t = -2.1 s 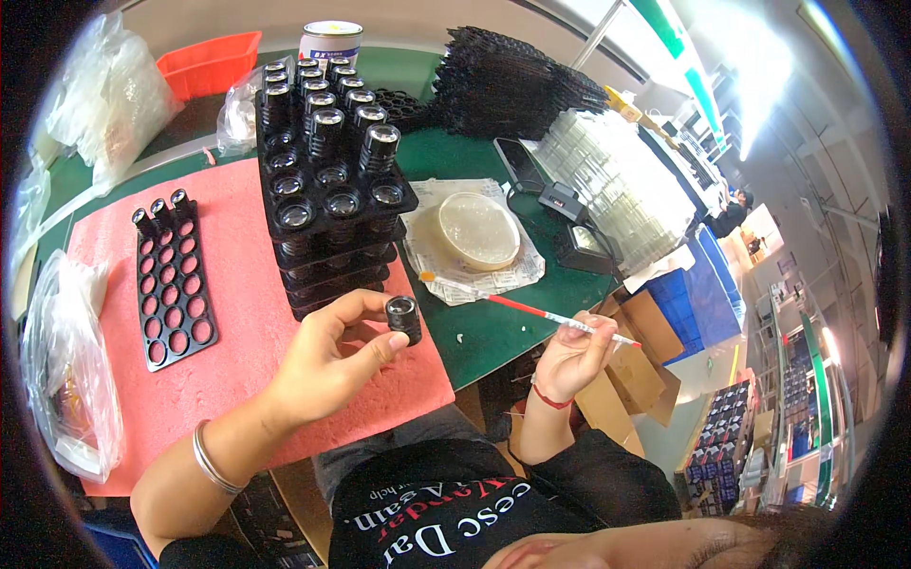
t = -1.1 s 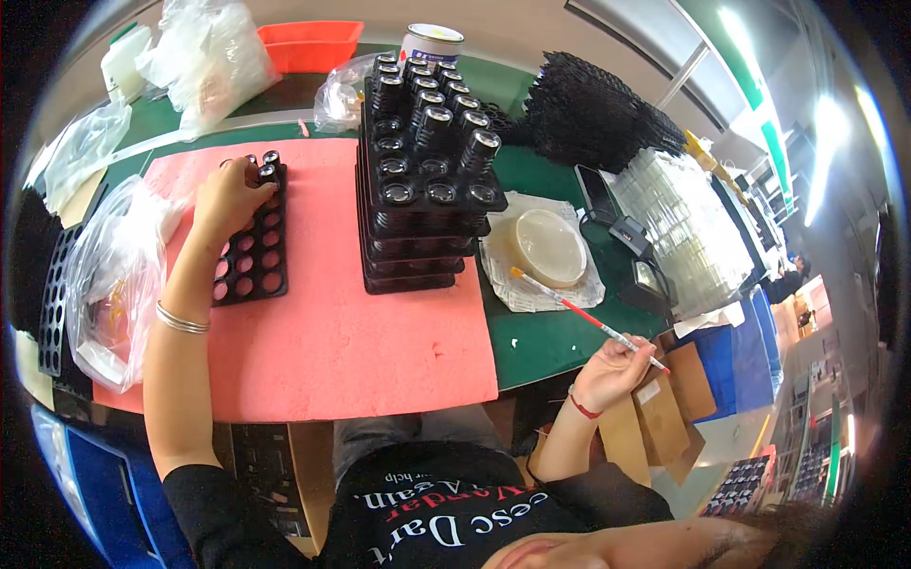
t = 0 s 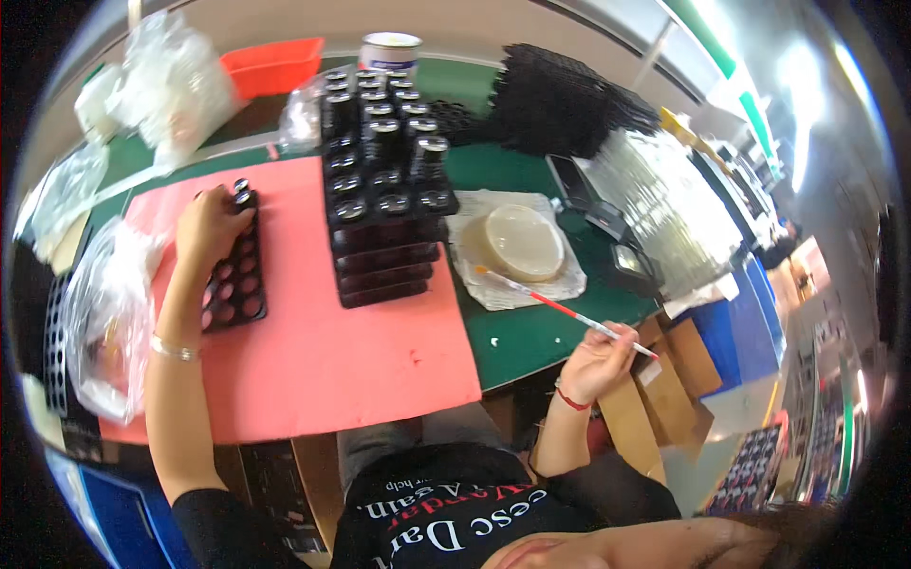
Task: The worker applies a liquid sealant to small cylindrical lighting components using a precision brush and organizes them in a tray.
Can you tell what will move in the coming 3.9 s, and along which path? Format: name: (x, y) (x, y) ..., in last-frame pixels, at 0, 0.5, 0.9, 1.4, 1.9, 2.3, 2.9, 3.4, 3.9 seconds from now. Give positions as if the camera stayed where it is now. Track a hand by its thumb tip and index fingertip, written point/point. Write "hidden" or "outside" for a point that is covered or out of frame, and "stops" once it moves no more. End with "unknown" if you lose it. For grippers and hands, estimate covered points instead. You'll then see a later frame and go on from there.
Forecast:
red and white brush: (567, 312) (564, 308) (567, 312) (568, 298) (569, 294) (575, 308) (586, 302) (596, 322) (567, 338)
black cylindrical lens component: (339, 111) (339, 111) (339, 111) (333, 112) (431, 192) (480, 415) (465, 359) (455, 310) (454, 311)
left hand: (246, 214)/(229, 210) (240, 217)/(226, 210) (236, 176)/(224, 168) (352, 122)/(326, 112) (468, 202)/(438, 145) (460, 417)/(473, 400) (459, 378)/(460, 348) (460, 332)/(439, 322) (461, 334)/(439, 325)
right hand: (635, 334)/(619, 331) (636, 333)/(618, 330) (633, 333)/(615, 330) (633, 321)/(615, 317) (635, 317)/(615, 311) (632, 337)/(616, 331) (626, 320)/(611, 317) (673, 356)/(653, 350) (651, 354)/(631, 353)

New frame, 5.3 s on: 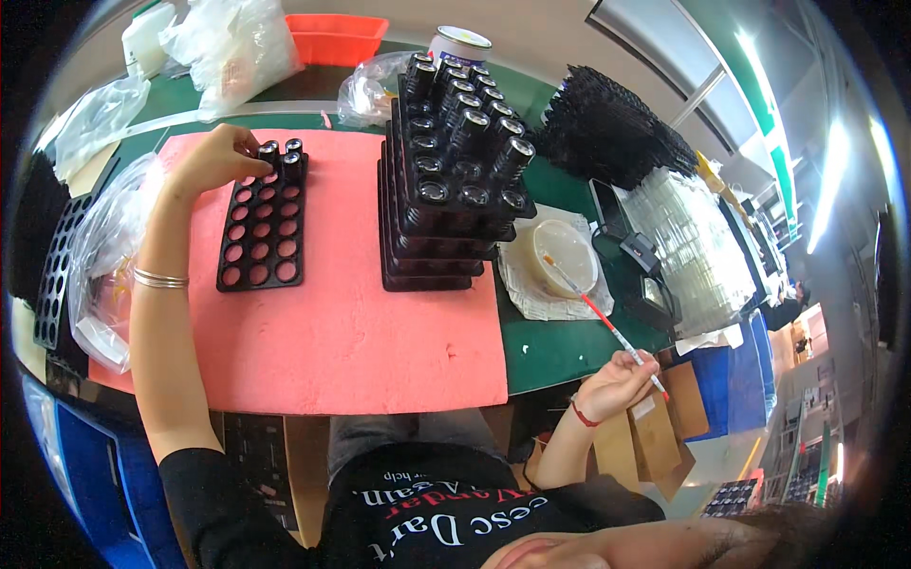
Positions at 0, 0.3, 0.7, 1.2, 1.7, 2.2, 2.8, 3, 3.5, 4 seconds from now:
red and white brush: (606, 323) (605, 322) (602, 322) (600, 325) (624, 327) (616, 314) (595, 333) (573, 353) (559, 356) (564, 345)
black cylindrical lens component: (470, 131) (470, 131) (470, 131) (470, 131) (486, 115) (441, 334) (458, 327) stops
left hand: (263, 169)/(255, 161) (263, 176)/(254, 171) (253, 183)/(245, 173) (430, 134)/(403, 115) (471, 138)/(476, 98) (438, 342)/(446, 320) (466, 351)/(457, 327) (467, 351)/(447, 334) (469, 351)/(450, 337) (464, 351)/(462, 329)
right hand: (659, 368)/(643, 356) (658, 367)/(641, 355) (656, 367)/(640, 355) (652, 364)/(634, 356) (658, 363)/(646, 352) (649, 335)/(633, 328) (659, 354)/(646, 349) (651, 362)/(631, 362) (641, 368)/(620, 365) (642, 363)/(621, 362)

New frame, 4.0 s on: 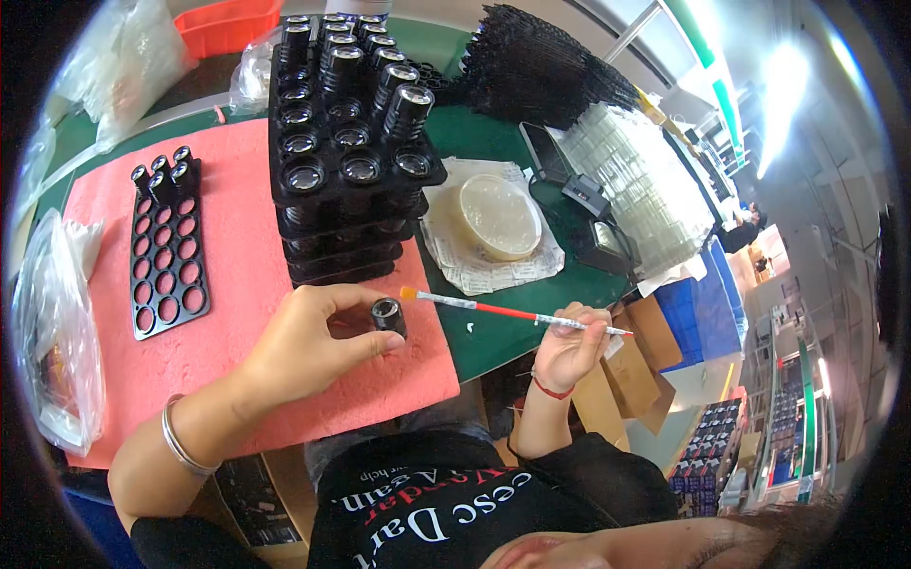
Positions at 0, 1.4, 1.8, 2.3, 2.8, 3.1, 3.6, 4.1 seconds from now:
red and white brush: (515, 313) (528, 297) (524, 297) (540, 276) (607, 274) (610, 250) (594, 238) (549, 270)
black cylindrical lens component: (387, 317) (142, 193) stops
black cylindrical lens component: (295, 44) (295, 44) (295, 44) (292, 44) (402, 144) (398, 339) (381, 318) (373, 308)
left hand: (397, 348)/(393, 321) (143, 209)/(136, 209) (139, 191)/(126, 190) (291, 57)/(263, 40) (332, 168)/(316, 101) (375, 344)/(388, 317) (376, 337)/(375, 307) (376, 328)/(365, 308)
right hand: (607, 322)/(582, 322) (613, 321)/(595, 316) (608, 317)/(586, 313) (609, 309)/(596, 300) (625, 279)/(617, 274) (626, 248)/(619, 247) (650, 239)/(627, 247) (623, 279)/(607, 282)

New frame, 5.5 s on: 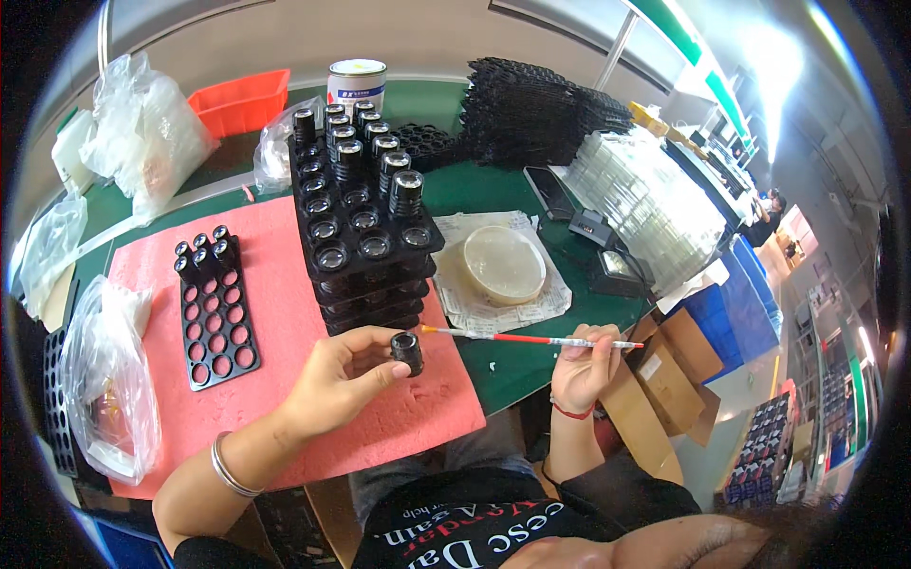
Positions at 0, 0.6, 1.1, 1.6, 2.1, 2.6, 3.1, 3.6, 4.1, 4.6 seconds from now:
red and white brush: (531, 339) (545, 327) (545, 328) (542, 328) (540, 327) (537, 334) (548, 335) (542, 365) (540, 363) (541, 355)
black cylindrical lens component: (407, 353) (226, 282) (221, 276) (218, 270) (222, 268) stops
black cylindrical lens component: (303, 125) (303, 125) (303, 125) (303, 125) (303, 125) (304, 129) (341, 288) (416, 355) (418, 352) (413, 343)
left hand: (405, 372)/(410, 342) (229, 309)/(226, 282) (230, 289)/(212, 280) (229, 280)/(211, 275) (230, 280)/(211, 273) (291, 142)/(272, 128) (331, 276)/(320, 237) (431, 373)/(412, 368) (429, 376)/(410, 367) (423, 362)/(417, 352)
right hand: (610, 336)/(591, 342) (619, 329)/(604, 333) (620, 336)/(606, 337) (617, 338)/(603, 339) (614, 336)/(598, 337) (609, 338)/(590, 338) (621, 332)/(608, 334) (615, 361)/(606, 358) stops

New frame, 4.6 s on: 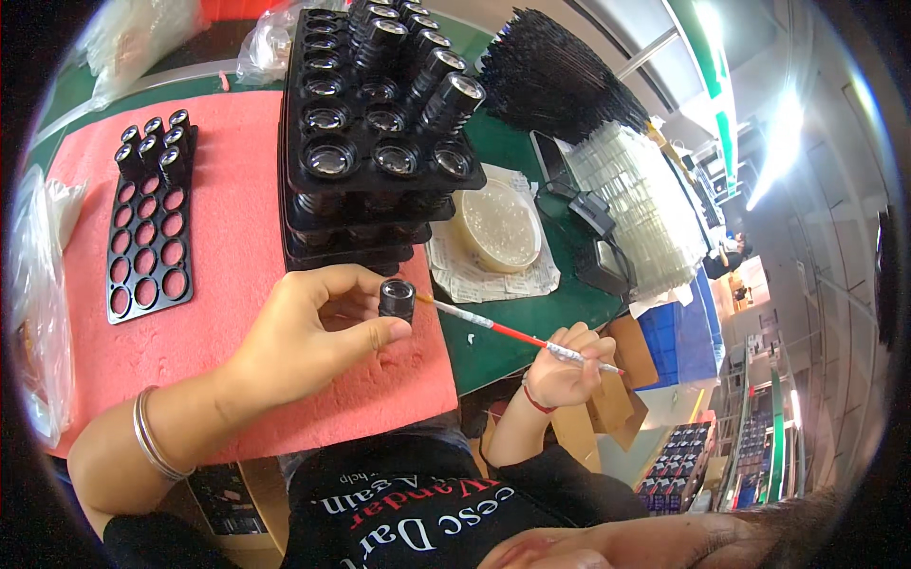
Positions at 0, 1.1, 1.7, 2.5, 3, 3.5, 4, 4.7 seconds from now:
red and white brush: (521, 336) (525, 328) (529, 323) (524, 320) (520, 321) (569, 283) (568, 289) (545, 324)
black cylindrical lens component: (397, 302) (405, 323) (147, 158) (149, 170) stops
black cylindrical lens component: (380, 46) (380, 46) (380, 46) (380, 46) (377, 45) (468, 318) (374, 343) (385, 310)
left hand: (403, 327)/(395, 311) (399, 351)/(397, 316) (139, 179)/(126, 168) (144, 186)/(129, 178) (363, 55)/(332, 17) (392, 302)/(445, 262) (358, 354)/(367, 324) (387, 335)/(362, 324)
right hand: (597, 360)/(587, 355) (600, 360)/(585, 352) (600, 356)/(585, 349) (600, 355)/(585, 348) (590, 351)/(577, 346) (605, 330)/(595, 316) (617, 315)/(598, 312) (624, 337)/(604, 338)

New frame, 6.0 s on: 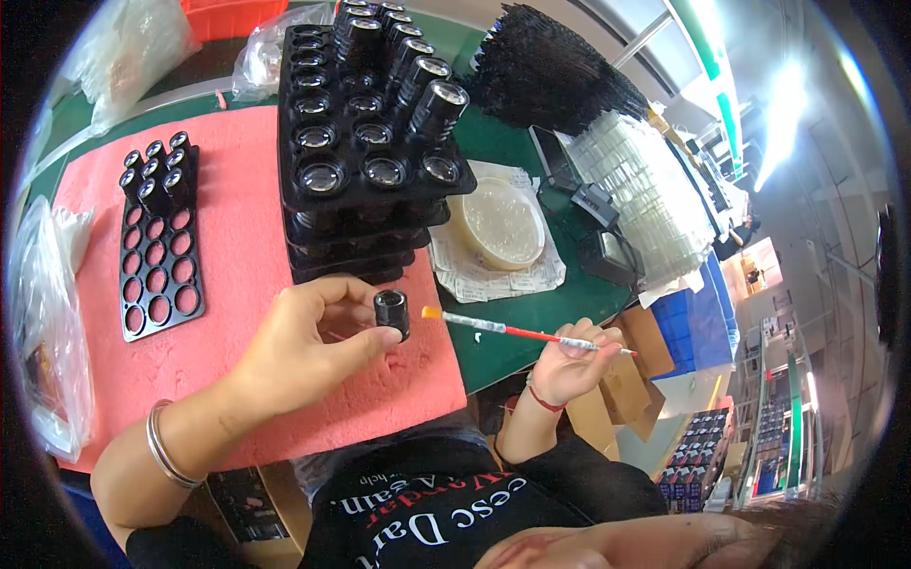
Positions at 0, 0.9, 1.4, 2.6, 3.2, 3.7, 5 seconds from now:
red and white brush: (528, 333) (526, 324) (537, 317) (533, 320) (524, 326) (559, 309) (579, 290)
black cylindrical lens component: (391, 313) (397, 325) (176, 187) (127, 208) stops
black cylindrical lens component: (360, 41) (360, 41) (360, 41) (360, 41) (348, 40) (363, 202) (394, 329)
left hand: (390, 338)/(387, 317) (396, 350)/(395, 318) (155, 237)/(161, 190) (109, 201)/(99, 183) (349, 52)/(316, 26) (353, 221)/(363, 147) (393, 353)/(380, 318)
right hand: (621, 348)/(595, 347) (615, 339)/(592, 343) (619, 333)/(593, 343) (616, 338)/(592, 341) (606, 342)/(579, 342) (619, 351)/(595, 343) (646, 339)/(623, 334)

